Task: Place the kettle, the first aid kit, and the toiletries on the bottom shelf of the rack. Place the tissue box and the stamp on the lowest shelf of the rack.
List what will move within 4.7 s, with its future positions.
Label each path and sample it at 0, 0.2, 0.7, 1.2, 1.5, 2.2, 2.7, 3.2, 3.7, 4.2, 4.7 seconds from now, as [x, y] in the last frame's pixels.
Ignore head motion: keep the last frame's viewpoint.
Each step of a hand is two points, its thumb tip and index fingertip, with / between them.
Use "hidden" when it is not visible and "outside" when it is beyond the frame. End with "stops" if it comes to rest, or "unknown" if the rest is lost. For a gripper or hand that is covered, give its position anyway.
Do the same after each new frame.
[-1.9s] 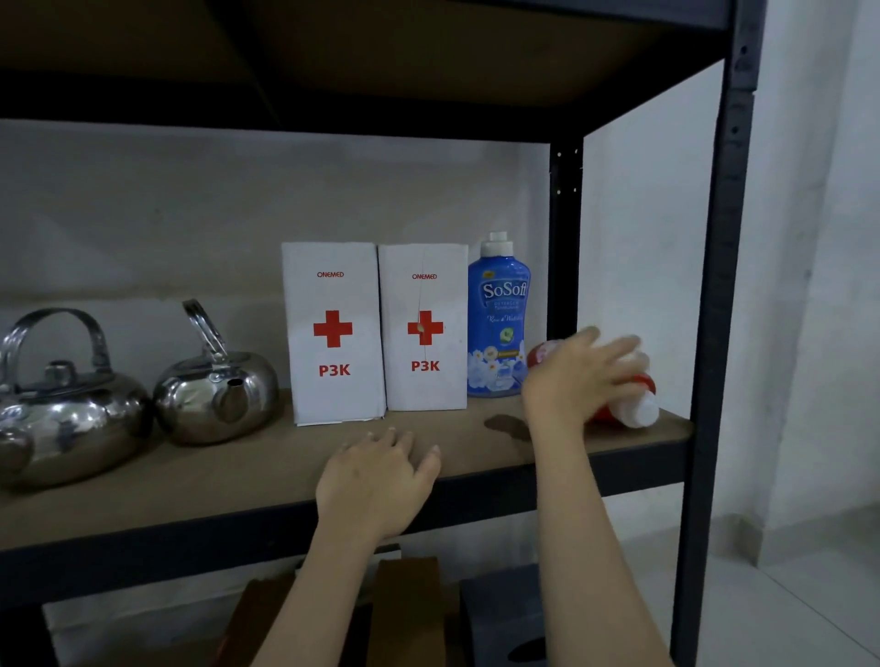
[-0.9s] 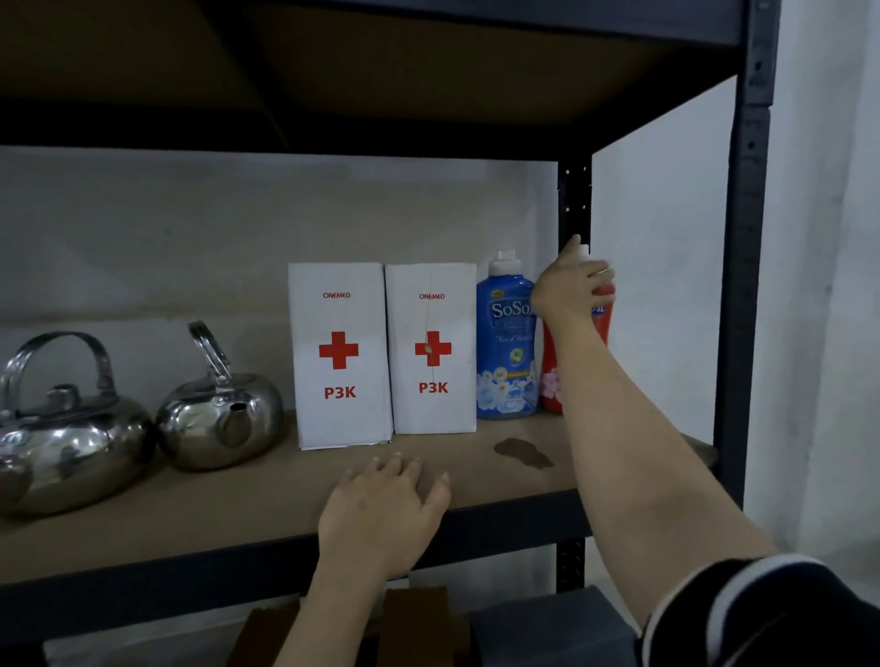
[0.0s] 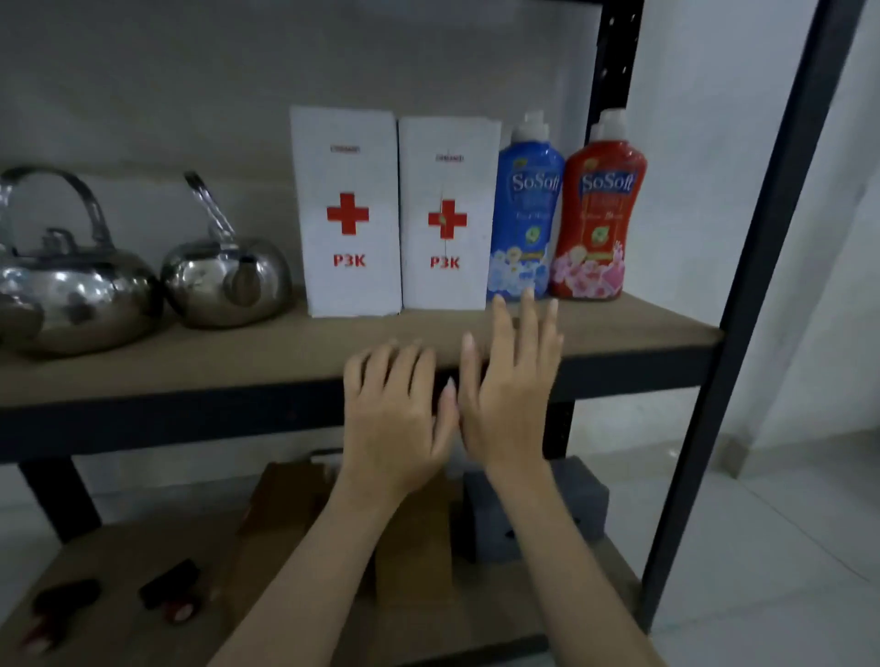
mustard tissue box: [414, 543] [414, 543] [414, 543] [414, 543] [414, 543] [406, 533] [402, 528] [394, 519] [396, 527] stops
brown tissue box: [275, 529] [275, 529] [275, 529] [275, 529] [275, 529] [275, 529] [275, 529] [275, 529] [275, 529] [268, 559] [234, 531]
left hand: [445, 379]/[430, 357] [427, 506]/[407, 444] [389, 628]/[356, 585] [392, 623]/[356, 585] [376, 569]/[351, 544] [398, 540]/[373, 543] [434, 522]/[361, 496] [406, 513]/[382, 566] [384, 600]/[373, 581] outside/[157, 639] outside/[151, 641]
right hand: [473, 336]/[502, 300] [474, 463]/[506, 425] [470, 543]/[505, 538] [477, 497]/[505, 498] [485, 596]/[476, 570] [468, 591]/[470, 581] [458, 594]/[457, 562] [459, 595]/[456, 560] [459, 596]/[460, 568] [208, 554]/[280, 507] [250, 499]/[268, 520]

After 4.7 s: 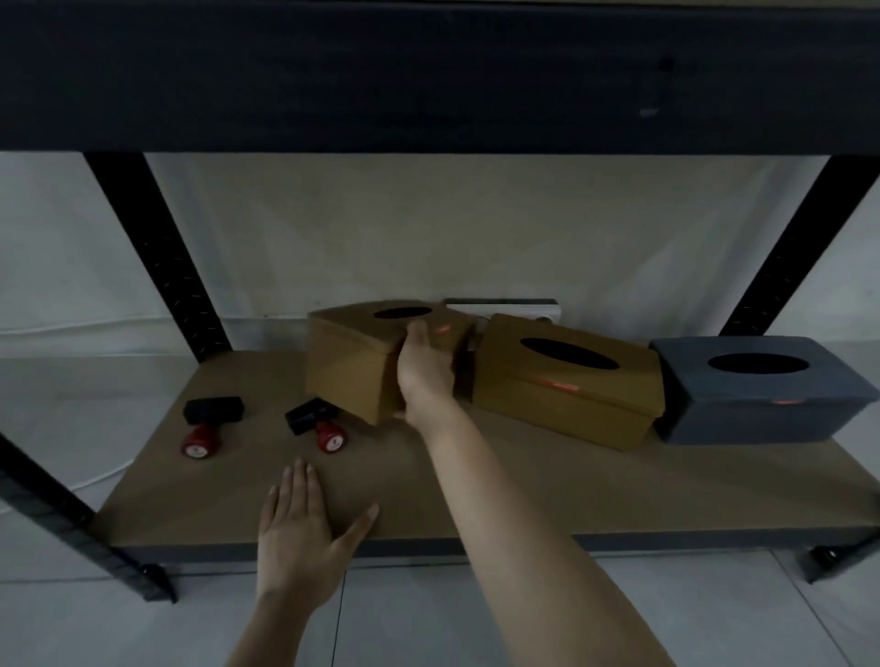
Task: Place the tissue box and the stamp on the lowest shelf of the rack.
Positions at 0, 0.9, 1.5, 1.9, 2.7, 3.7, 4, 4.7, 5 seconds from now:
brown tissue box: [385, 358] [410, 373] [410, 373] [410, 373] [410, 373] [410, 373] [410, 373] [383, 366] [373, 364]
red-handled stamp: [319, 424] [319, 424] [292, 418] [273, 430] [287, 437] stops
red-handled stamp: [208, 425] [208, 425] [208, 425] [208, 425] [202, 420] [185, 415] [185, 422] stops
left hand: [368, 502]/[307, 454] [368, 501]/[306, 452] [266, 524]/[212, 475] [262, 526]/[205, 476] [189, 425]/[176, 421] [172, 376]/[121, 386] [329, 331]/[293, 296] [355, 367]/[382, 330] [351, 352]/[377, 330]
right hand: [414, 319]/[422, 351] [370, 387]/[378, 356] [289, 430]/[298, 408] [253, 409]/[271, 403] [318, 476]/[331, 476] [312, 482]/[326, 473] [386, 417]/[385, 397] [566, 397]/[553, 336] [563, 380]/[538, 335]

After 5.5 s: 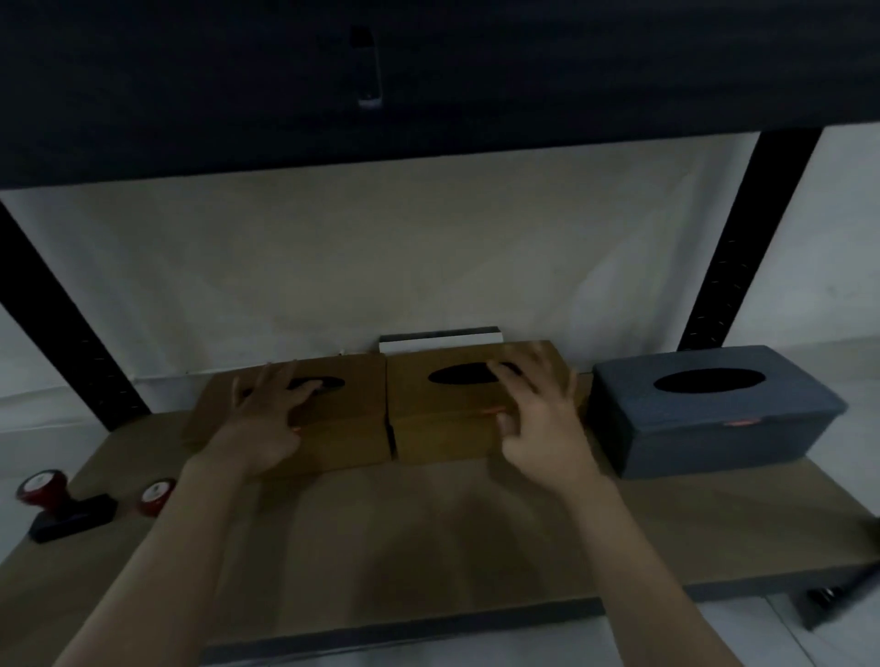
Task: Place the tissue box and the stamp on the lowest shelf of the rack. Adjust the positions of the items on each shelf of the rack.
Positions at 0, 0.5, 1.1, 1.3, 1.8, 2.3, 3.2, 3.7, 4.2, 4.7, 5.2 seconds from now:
gray tissue box: [715, 410] [684, 399] [663, 373] [664, 367] [663, 364] stops
mustard tissue box: [477, 399] [482, 399] [492, 390] [496, 383] [496, 381] [466, 382] stops
brown tissue box: [291, 415] [284, 416] [295, 412] [303, 403] [304, 402] [327, 393] stops
red-handled stamp: [162, 503] [162, 503] [162, 503] [162, 503] [162, 503] [153, 495] [138, 481] [162, 447] [164, 445] [133, 455] [133, 455]
red-handled stamp: [61, 505] [61, 505] [61, 505] [61, 505] [61, 505] [61, 505] [83, 492] [123, 453] [124, 451] [50, 468] [50, 468]
left hand: [292, 425]/[319, 369] [425, 434]/[398, 362] [431, 412]/[408, 353] [436, 406]/[414, 347] [437, 406]/[411, 345] [272, 407]/[213, 357] [83, 509]/[73, 483] [120, 478]/[108, 452] [121, 478]/[107, 448] [41, 493]/outside outside
right hand: [508, 415]/[490, 356] [600, 415]/[627, 362] [592, 402]/[612, 353] [594, 397]/[612, 349] [595, 398]/[613, 344] [361, 460]/[359, 405] [150, 496]/[164, 488] [165, 464]/[182, 451] [180, 465]/[188, 449] [126, 475]/[155, 422] unknown

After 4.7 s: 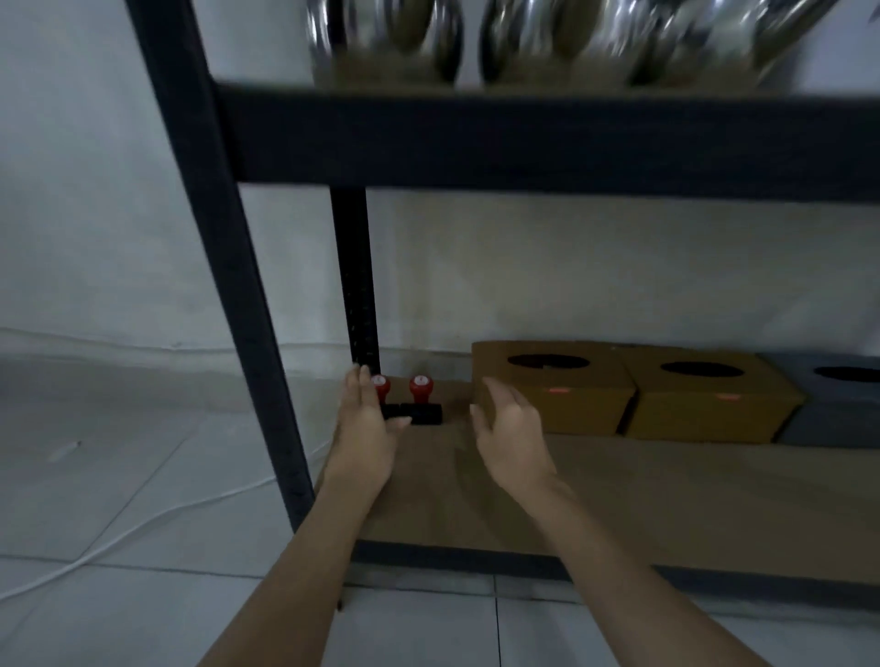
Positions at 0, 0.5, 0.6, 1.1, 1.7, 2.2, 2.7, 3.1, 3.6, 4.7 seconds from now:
steel kettle: [385, 41] [385, 41] [385, 41] [396, 44] [375, 57] [367, 54] stops
steel kettle: [567, 41] [567, 41] [567, 41] [547, 13] [508, 5] outside outside [509, 27] [505, 39] [496, 62]
steel kettle: [715, 38] [715, 38] [715, 38] [715, 38] [715, 38] [715, 38] [654, 42] [641, 41] [630, 55] [628, 58]
left hand: [399, 409]/[358, 361] [508, 40]/outside outside outside outside outside outside [569, 2]/outside [546, 8]/outside outside
right hand: [476, 404]/[483, 370] [635, 18]/outside outside outside outside outside outside outside outside/[667, 6] outside

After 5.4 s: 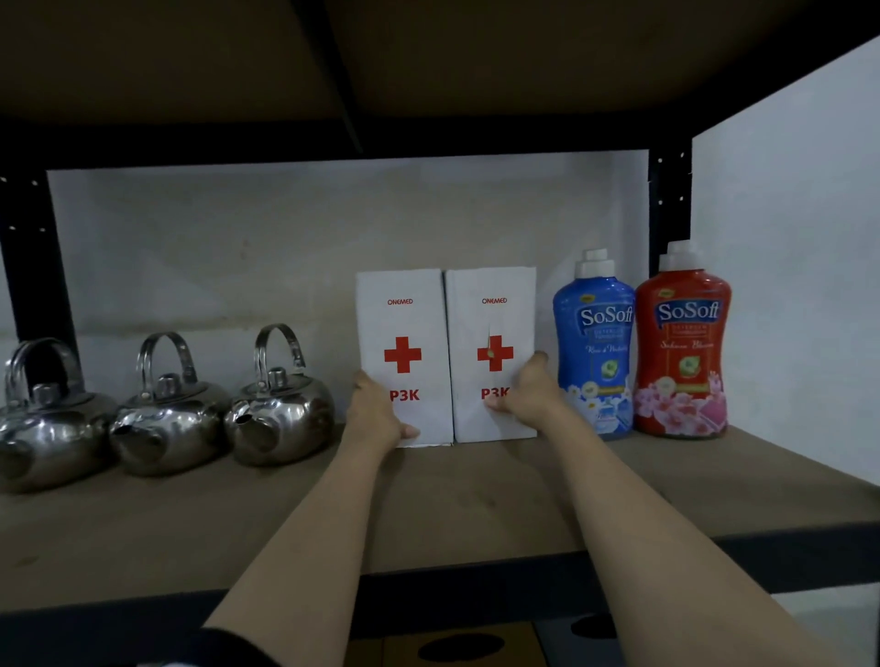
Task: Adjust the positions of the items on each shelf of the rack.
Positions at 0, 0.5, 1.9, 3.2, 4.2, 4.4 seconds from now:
red SoSoft bottle: [682, 349] [682, 349] [667, 344] [546, 131] stops
blue SoSoft bottle: [595, 351] [595, 351] [590, 343] [453, 136] stops
white P3K first aid box: [404, 358] [378, 372] stops
teal and red wipes pack: hidden hidden hidden outside [66, 46] [62, 49]
left hand: [422, 431]/[374, 386] [425, 398]/[398, 349] [629, 405]/[569, 357] outside [52, 18]/[24, 63] [49, 19]/outside
right hand: [484, 400]/[521, 363] [554, 378]/[560, 368] [658, 382]/[707, 369] outside outside outside

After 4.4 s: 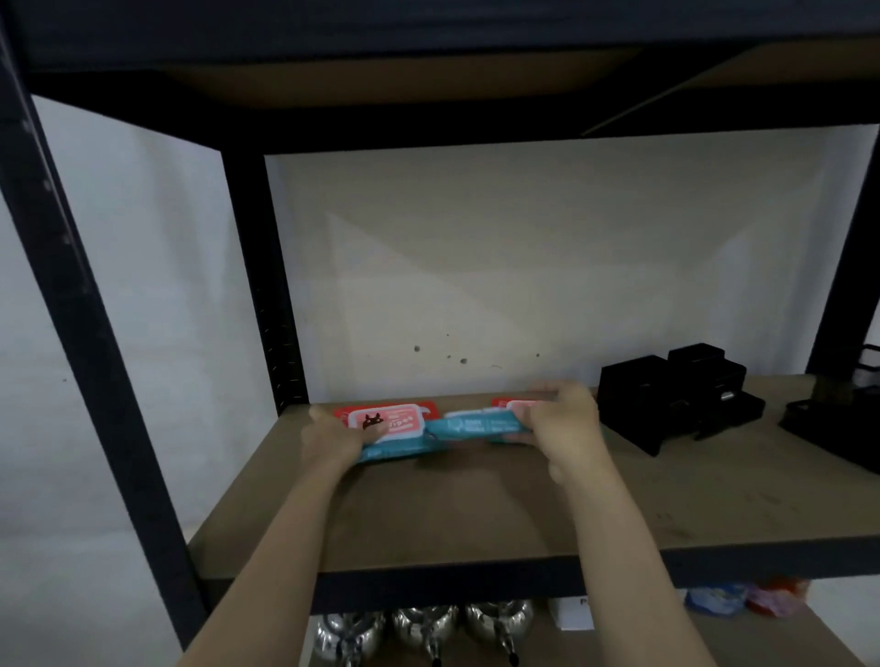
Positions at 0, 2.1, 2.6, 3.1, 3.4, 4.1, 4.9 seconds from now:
teal and red wipes pack: [385, 428] [393, 434] [392, 438] [389, 438] [387, 433] [363, 418] [363, 418]
teal and red wipes pack: [389, 445] [389, 445] [389, 445] [390, 449] [388, 441] [359, 434] [359, 434]
teal and red wipes pack: [478, 422] [391, 411] [392, 427] [389, 426] [387, 423] [367, 403] [367, 403]
teal and red wipes pack: hidden [528, 406] [384, 397] [386, 400] [389, 394] [375, 384] [375, 384]
left hand: [385, 421]/[329, 420] [376, 404]/[362, 417] [358, 375]/[369, 413] [374, 462]/[373, 381] [362, 444]/[373, 376] [486, 433]/[446, 357] [644, 407]/[605, 400]
right hand: [512, 410]/[519, 396] [556, 385]/[566, 380] [417, 371]/[418, 381] [419, 453]/[396, 371] [417, 434]/[398, 368] [536, 411]/[549, 341] [830, 401]/outside

